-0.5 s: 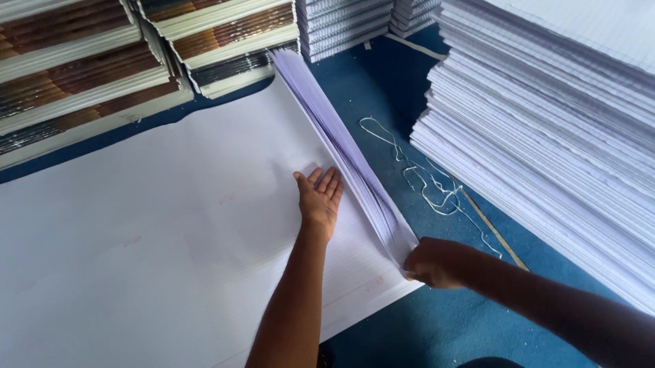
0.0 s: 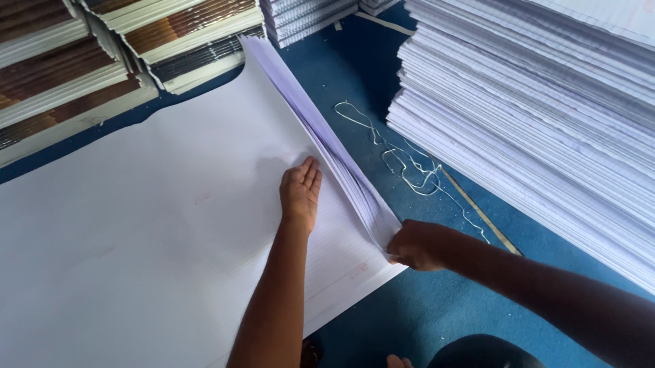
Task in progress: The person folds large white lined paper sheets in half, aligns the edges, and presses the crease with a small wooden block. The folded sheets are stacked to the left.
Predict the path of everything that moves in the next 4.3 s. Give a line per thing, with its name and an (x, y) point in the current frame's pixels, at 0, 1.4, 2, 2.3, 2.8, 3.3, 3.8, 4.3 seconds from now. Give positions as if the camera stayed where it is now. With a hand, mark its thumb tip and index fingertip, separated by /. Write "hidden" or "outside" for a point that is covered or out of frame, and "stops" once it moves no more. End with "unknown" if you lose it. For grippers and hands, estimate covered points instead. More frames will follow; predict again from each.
left hand: (297, 169)/(303, 163) (338, 168)/(318, 158) (332, 174)/(303, 151) (328, 169)/(321, 152) (339, 167)/(321, 156) (339, 168)/(323, 156) (330, 175)/(319, 145) (337, 166)/(324, 156)

